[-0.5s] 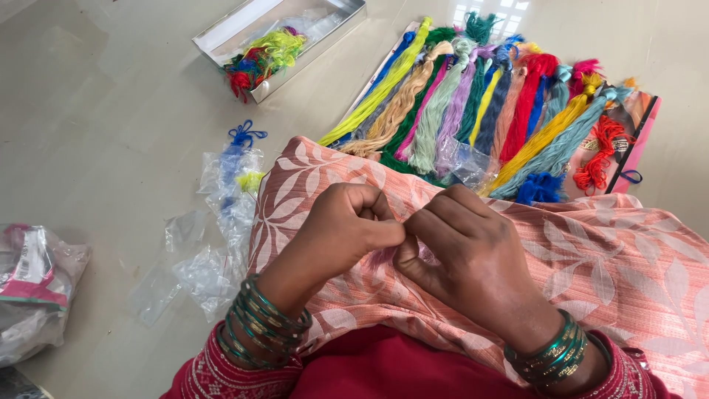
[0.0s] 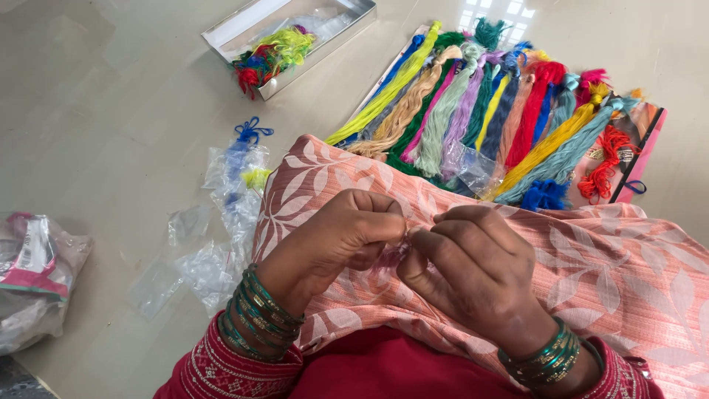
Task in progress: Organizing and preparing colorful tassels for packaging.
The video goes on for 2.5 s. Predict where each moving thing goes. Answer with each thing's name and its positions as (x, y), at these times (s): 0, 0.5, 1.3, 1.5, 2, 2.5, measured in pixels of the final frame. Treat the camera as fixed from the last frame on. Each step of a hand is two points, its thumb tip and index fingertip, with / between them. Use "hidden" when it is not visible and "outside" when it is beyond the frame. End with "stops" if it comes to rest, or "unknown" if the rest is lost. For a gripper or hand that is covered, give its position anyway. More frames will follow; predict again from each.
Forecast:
light purple thread tassel: (393, 252) (425, 240) (417, 228) (419, 228) (423, 222) (420, 220)
left hand: (401, 229)/(390, 241) (405, 228)/(402, 226) (402, 232)/(393, 208) (406, 225)/(395, 207) (409, 218)/(403, 204) (409, 223)/(402, 198)
right hand: (412, 239)/(419, 233) (415, 233)/(428, 221) (422, 227)/(423, 204) (417, 230)/(420, 205) (417, 231)/(430, 202) (417, 228)/(434, 201)

